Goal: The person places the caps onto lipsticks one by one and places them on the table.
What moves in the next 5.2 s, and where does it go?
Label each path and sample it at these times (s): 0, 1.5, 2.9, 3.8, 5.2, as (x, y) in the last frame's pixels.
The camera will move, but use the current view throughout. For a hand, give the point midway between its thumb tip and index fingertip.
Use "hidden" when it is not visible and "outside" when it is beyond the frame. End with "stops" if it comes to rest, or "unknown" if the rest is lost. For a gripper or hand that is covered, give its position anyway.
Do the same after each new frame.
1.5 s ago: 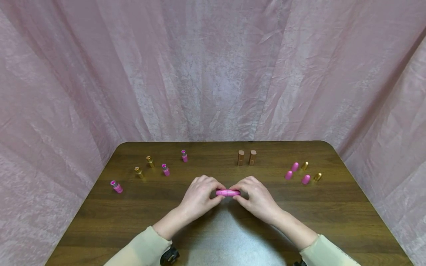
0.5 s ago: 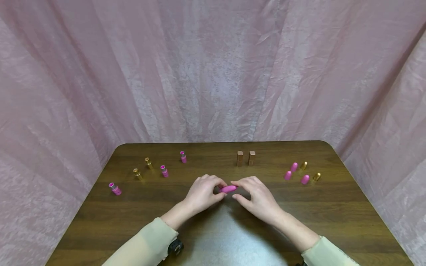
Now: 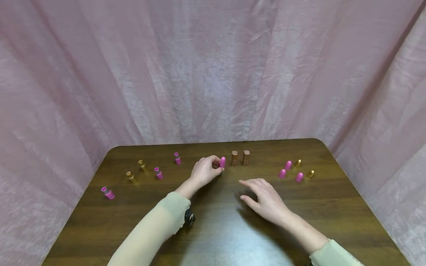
pink lipstick cap: (300, 177) (300, 177) (298, 177) (284, 182) (227, 194)
right hand: (238, 188) (269, 184) (295, 178) (281, 182) (223, 195)

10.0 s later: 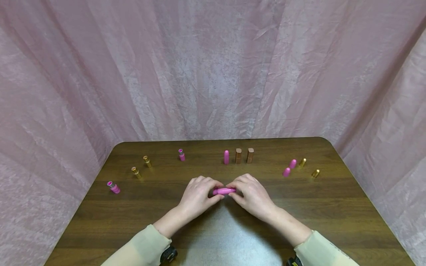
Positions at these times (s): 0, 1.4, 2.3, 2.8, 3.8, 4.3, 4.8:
pink lipstick base: (219, 192) (215, 162) stops
pink lipstick cap: (230, 191) (215, 155) stops
left hand: (221, 192) (214, 161) (213, 155) (221, 176) (265, 211) (265, 213) (251, 204)
right hand: (226, 191) (237, 188) (243, 187) (261, 178) (283, 172) stops

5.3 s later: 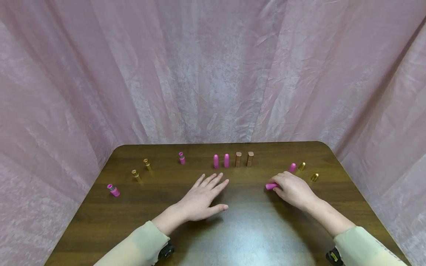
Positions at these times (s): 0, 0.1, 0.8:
pink lipstick cap: (272, 185) (269, 188) (241, 199)
left hand: (226, 192) (219, 187) (178, 161)
right hand: (269, 185) (266, 187) (238, 199)

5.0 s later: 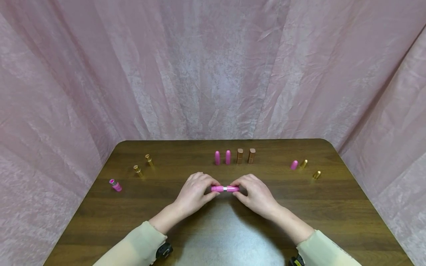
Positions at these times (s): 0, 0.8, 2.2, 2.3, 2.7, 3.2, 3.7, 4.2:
pink lipstick base: (218, 189) (220, 190) (205, 178) (204, 174) (202, 162) (206, 161) stops
pink lipstick cap: (233, 189) (231, 190) (208, 173) (204, 169) (203, 156) (206, 155) stops
left hand: (217, 190) (220, 190) (206, 178) (203, 173) (202, 161) (205, 160) (205, 159) (197, 155)
right hand: (229, 190) (228, 191) (228, 184) (227, 185) (227, 185) (231, 186) (232, 187) (248, 182)

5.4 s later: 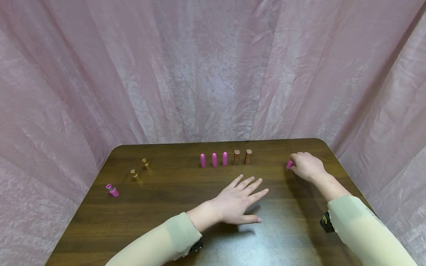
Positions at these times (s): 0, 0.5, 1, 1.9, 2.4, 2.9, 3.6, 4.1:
pink lipstick cap: (290, 165) (289, 164) (288, 166) (264, 179) (253, 187) (244, 189) stops
left hand: (262, 204) (269, 207) (265, 205) (226, 197) (192, 184) (112, 172) (112, 192) (112, 191)
right hand: (288, 167) (286, 166) (284, 168) (261, 180) (249, 187) (240, 190) stops

